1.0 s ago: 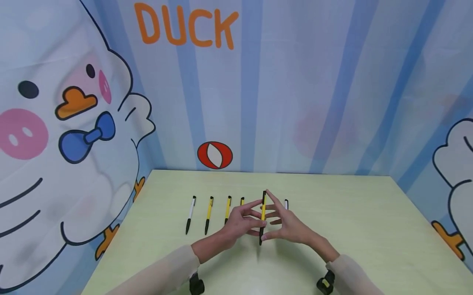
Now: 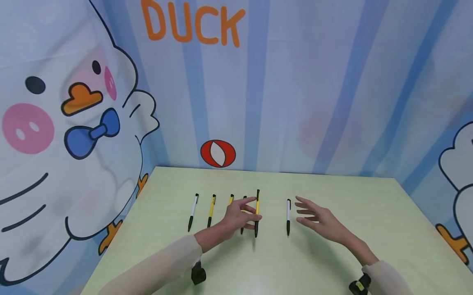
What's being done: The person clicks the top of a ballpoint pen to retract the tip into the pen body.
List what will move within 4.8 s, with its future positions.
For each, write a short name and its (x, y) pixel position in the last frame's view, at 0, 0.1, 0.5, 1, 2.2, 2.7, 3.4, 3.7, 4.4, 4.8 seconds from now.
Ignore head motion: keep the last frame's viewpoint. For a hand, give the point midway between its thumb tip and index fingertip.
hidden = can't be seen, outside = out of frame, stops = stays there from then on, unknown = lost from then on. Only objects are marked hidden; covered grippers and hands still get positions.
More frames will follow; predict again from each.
white ballpoint pen with black grip: (288, 216) (288, 216) (288, 216) (288, 216) (288, 216) (288, 216) (291, 217) (291, 218) (279, 213) (268, 217)
left hand: (257, 202) (257, 202) (259, 201) (260, 202) (270, 200) (283, 205) (287, 212) (286, 212) (277, 205) (268, 207)
right hand: (291, 203) (293, 203) (303, 205) (304, 205) (304, 207) (303, 208) (308, 210) (311, 210) (311, 206) (301, 201)

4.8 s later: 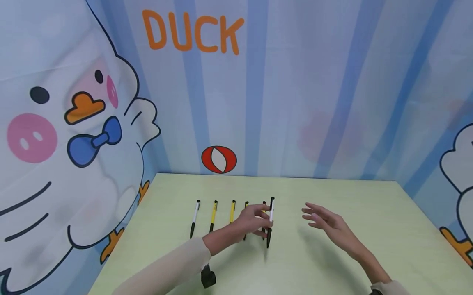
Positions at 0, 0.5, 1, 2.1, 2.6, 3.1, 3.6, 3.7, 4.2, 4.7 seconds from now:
white ballpoint pen with black grip: (271, 222) (265, 221) (263, 223) (268, 227) (271, 228) (266, 227) (261, 227) (261, 227) (262, 228) (266, 224)
left hand: (270, 212) (264, 206) (262, 208) (266, 213) (269, 214) (265, 214) (261, 214) (260, 214) (261, 214) (264, 211)
right hand: (303, 205) (277, 207) (267, 213) (264, 215) (268, 215) (278, 208) (294, 210) (297, 210) (315, 210) (323, 212)

